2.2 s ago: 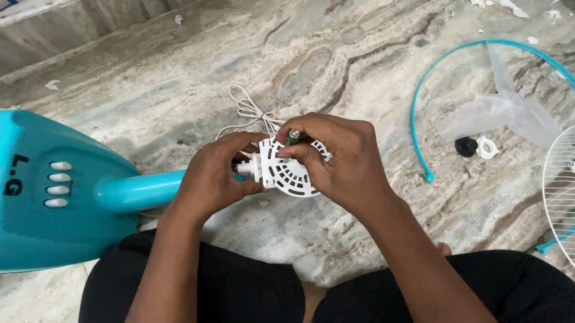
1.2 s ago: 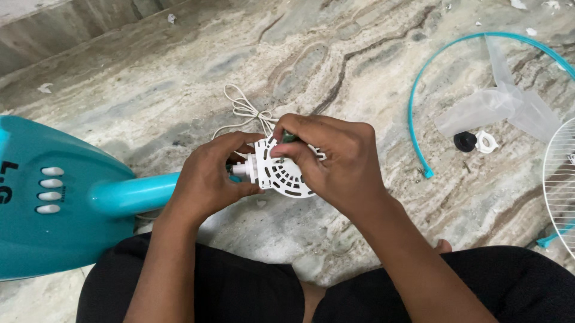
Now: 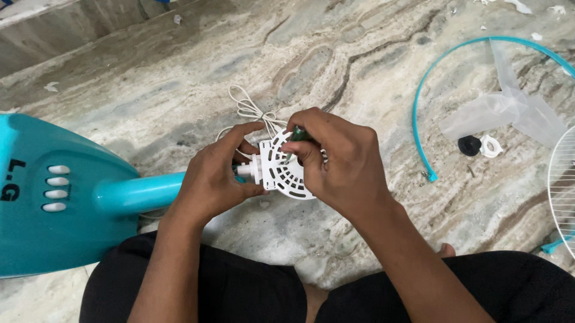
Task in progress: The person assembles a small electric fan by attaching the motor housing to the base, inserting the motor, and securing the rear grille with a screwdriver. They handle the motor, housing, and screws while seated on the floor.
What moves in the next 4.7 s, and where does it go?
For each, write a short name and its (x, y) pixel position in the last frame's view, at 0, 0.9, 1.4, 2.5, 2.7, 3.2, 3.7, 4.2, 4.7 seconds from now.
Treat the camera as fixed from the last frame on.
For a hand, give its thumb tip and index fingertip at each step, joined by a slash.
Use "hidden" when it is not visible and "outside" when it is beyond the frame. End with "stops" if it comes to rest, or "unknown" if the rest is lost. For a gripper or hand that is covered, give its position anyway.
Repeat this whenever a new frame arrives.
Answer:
green screwdriver: (297, 136) (300, 140) (297, 148) hidden hidden (292, 145) (350, 136) (308, 138) (299, 144)
left hand: (268, 198)/(265, 127) (270, 200)/(267, 134) (269, 200)/(267, 133) (269, 201)/(266, 134) (271, 198)/(265, 134) (269, 198)/(270, 139) (268, 200)/(263, 154) stops
right hand: (284, 140)/(291, 131) (296, 146)/(281, 133) (304, 147)/(281, 139) (280, 161)/(275, 130) (294, 156)/(264, 138) (273, 155)/(284, 134) (321, 147)/(319, 124) (303, 132)/(304, 115) (290, 159)/(285, 140)

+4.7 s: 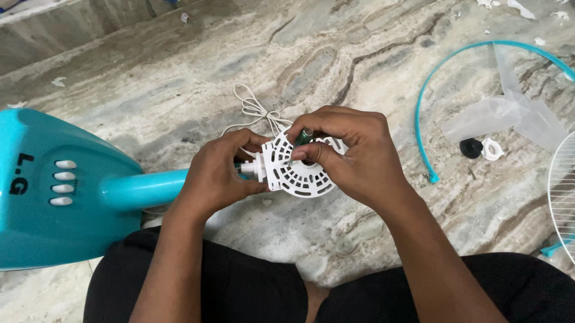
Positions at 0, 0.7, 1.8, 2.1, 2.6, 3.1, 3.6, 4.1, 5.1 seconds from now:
white fan motor housing: (302, 165) (302, 166) (295, 171) (290, 174) (296, 174) (292, 171) (293, 170) (294, 170) (304, 162)
green screwdriver: (304, 140) (301, 143) hidden hidden hidden hidden (297, 137) (296, 146) (369, 91)
right hand: (294, 155)/(290, 135) (290, 160)/(290, 138) (303, 149)/(279, 138) (285, 151)/(279, 141) (293, 159)/(268, 128) (309, 151)/(279, 134) (307, 141)/(288, 116) (302, 144)/(282, 135) (351, 84)/(347, 70)

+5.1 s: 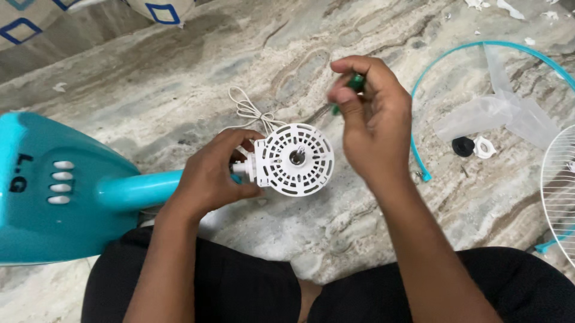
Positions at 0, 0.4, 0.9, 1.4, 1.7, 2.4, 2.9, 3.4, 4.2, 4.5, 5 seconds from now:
green screwdriver: (351, 89) (340, 138) (347, 157) (367, 163) (361, 175) (386, 171) (389, 150) (379, 150) (357, 148) (341, 159) (346, 159)
small metal screw: hidden hidden hidden hidden hidden hidden hidden hidden (322, 148) (318, 151) (312, 156)
left hand: (263, 197)/(262, 138) (275, 201)/(257, 142) (292, 212)/(269, 135) (298, 206)/(270, 134) (297, 211)/(271, 132) (284, 163)/(282, 151) (288, 161)/(283, 149) (286, 158)/(282, 147) (289, 161)/(289, 153) (286, 160)/(287, 154) (287, 162)/(289, 159)
right hand: (334, 83)/(330, 70) (315, 134)/(311, 125) (326, 180)/(323, 129) (341, 183)/(337, 142) (351, 197)/(348, 167) (390, 194)/(388, 189) (371, 162)/(375, 158) (413, 182)/(431, 171) (329, 153)/(323, 144) (302, 190)/(302, 146) (316, 166)/(306, 145)

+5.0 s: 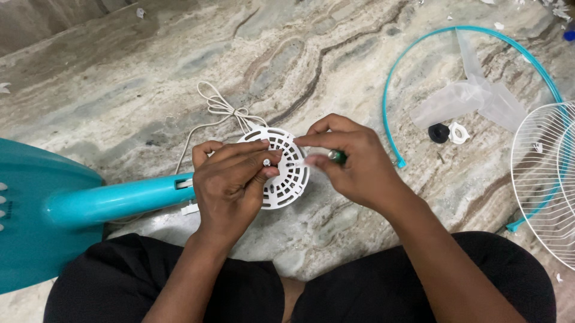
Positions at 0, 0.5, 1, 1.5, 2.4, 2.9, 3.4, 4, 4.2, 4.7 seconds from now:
green screwdriver: (337, 157) (335, 165) (313, 170) (307, 175) (310, 176) (317, 172) (316, 171) (325, 162) (315, 169) (305, 178)
right hand: (306, 166)/(295, 143) (302, 165)/(296, 157) (314, 173)/(294, 165) (314, 177)/(291, 168) (308, 183)/(293, 170) (303, 180)/(293, 171) (301, 176)/(296, 167) (303, 165)/(302, 158) (298, 173)/(299, 164) (297, 182)/(300, 170)

